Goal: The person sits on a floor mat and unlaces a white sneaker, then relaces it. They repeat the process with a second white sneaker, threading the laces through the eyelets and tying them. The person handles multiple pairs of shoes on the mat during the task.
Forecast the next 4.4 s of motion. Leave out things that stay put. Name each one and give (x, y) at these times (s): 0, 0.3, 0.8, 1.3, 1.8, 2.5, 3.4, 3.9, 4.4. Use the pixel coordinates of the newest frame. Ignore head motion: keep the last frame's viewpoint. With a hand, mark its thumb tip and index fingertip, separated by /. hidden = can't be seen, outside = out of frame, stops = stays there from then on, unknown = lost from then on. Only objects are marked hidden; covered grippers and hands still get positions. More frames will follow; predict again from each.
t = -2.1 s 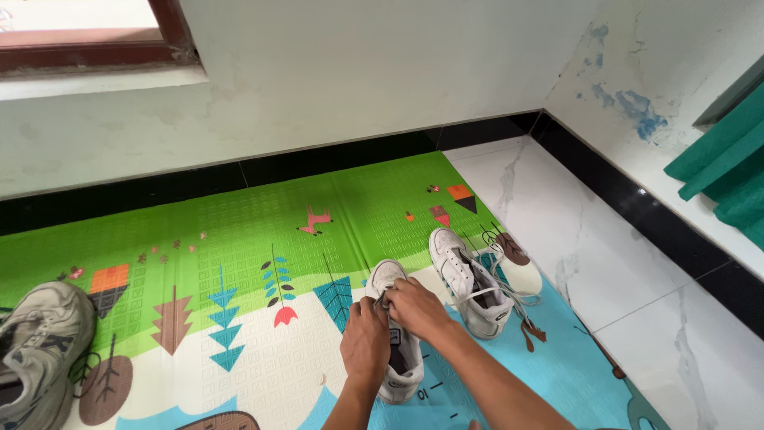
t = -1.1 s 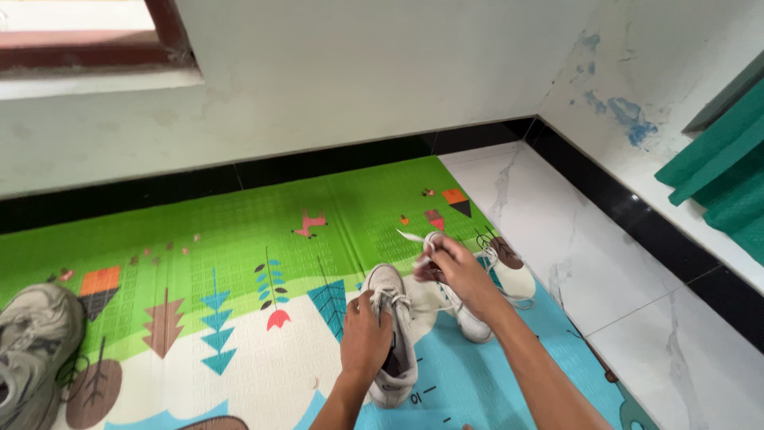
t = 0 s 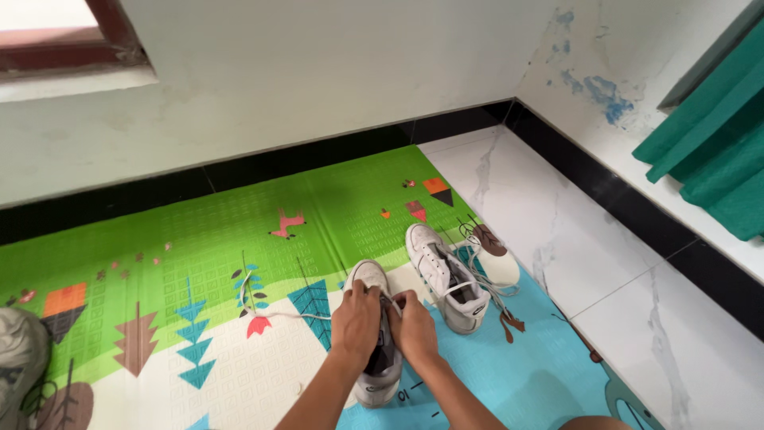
white shoelace: (384, 299) (390, 300) (391, 302) (386, 296) (389, 298) (388, 300) (362, 306) (367, 294) (350, 307)
left hand: (372, 309)/(373, 293) (372, 300)/(366, 295) (384, 300)/(375, 291) (344, 274)/(327, 268) (374, 291)/(366, 290) (378, 305)/(369, 297) (357, 312)/(353, 307) (357, 313)/(356, 300) (344, 300)/(346, 296)
right hand: (388, 305)/(399, 300) (389, 305)/(397, 303) (391, 305)/(400, 304) (393, 304)/(402, 304) (391, 305)/(401, 306) (387, 306)/(398, 306) (374, 315)/(372, 288) (399, 259)/(398, 258) (508, 201)/(557, 184)

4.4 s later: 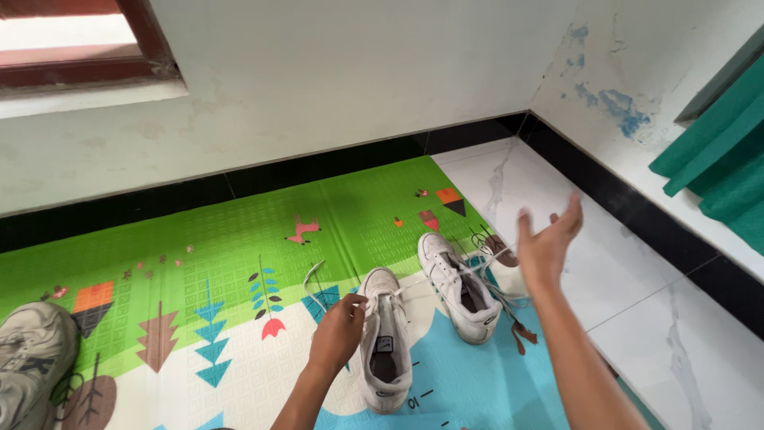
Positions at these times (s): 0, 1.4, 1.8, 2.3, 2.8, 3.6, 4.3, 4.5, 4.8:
left hand: (361, 305)/(363, 301) (360, 329)/(354, 325) (356, 329)/(353, 328) (368, 330)/(361, 328) (398, 314)/(407, 308) (390, 315)/(401, 320) stops
right hand: (525, 211)/(575, 195) (393, 342)/(385, 325) (407, 325)/(409, 312) (412, 290)/(418, 285) (401, 325)/(413, 303) (411, 333)/(420, 312) (412, 333)/(410, 315) stops

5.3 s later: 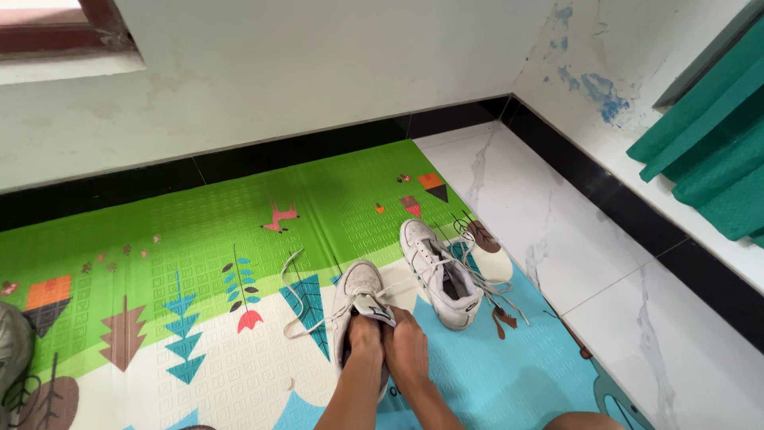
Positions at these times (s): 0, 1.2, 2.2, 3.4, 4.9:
white shoelace: (353, 300) (353, 300) (353, 300) (336, 319) (341, 319)
right hand: (390, 320)/(389, 307) (391, 320)/(391, 310) (387, 319)/(389, 307) (382, 298)/(387, 298) (385, 298)/(389, 298)

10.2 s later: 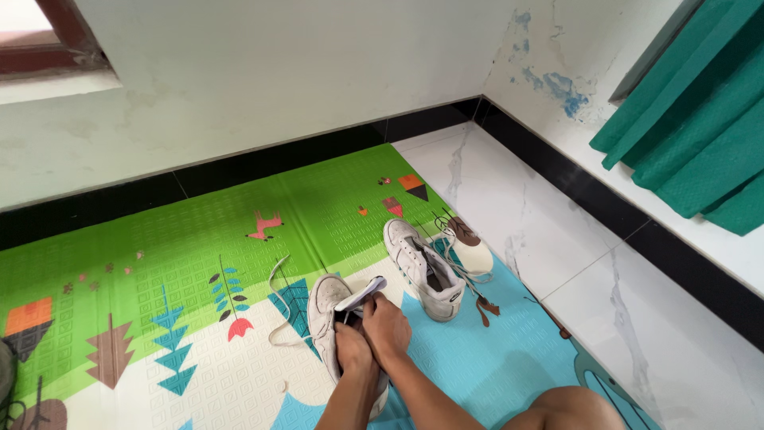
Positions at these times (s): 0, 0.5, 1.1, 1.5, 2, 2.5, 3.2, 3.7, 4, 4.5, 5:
right hand: (368, 298)/(371, 304) (366, 299)/(370, 304) (366, 298)/(369, 304) (366, 297)/(371, 300) (366, 298)/(370, 302) (365, 297)/(368, 302) (354, 313)/(360, 310) (358, 332)/(353, 316) (357, 321)/(357, 313) (362, 330)/(356, 314) (359, 331)/(354, 319)

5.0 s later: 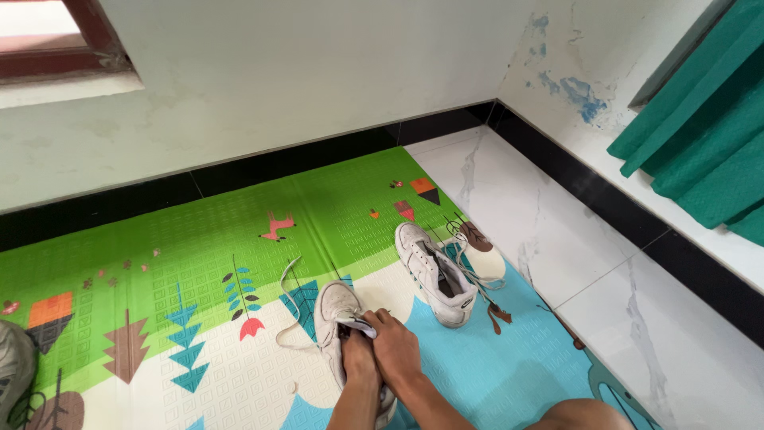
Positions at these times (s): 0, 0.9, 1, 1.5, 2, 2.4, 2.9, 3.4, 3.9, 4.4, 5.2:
right hand: (372, 334)/(367, 322) (370, 332)/(370, 321) (374, 342)/(357, 319) (352, 308)/(356, 308) (352, 314)/(355, 314) (349, 316)/(351, 315) (351, 320)/(352, 316) (348, 310)/(351, 310) stops

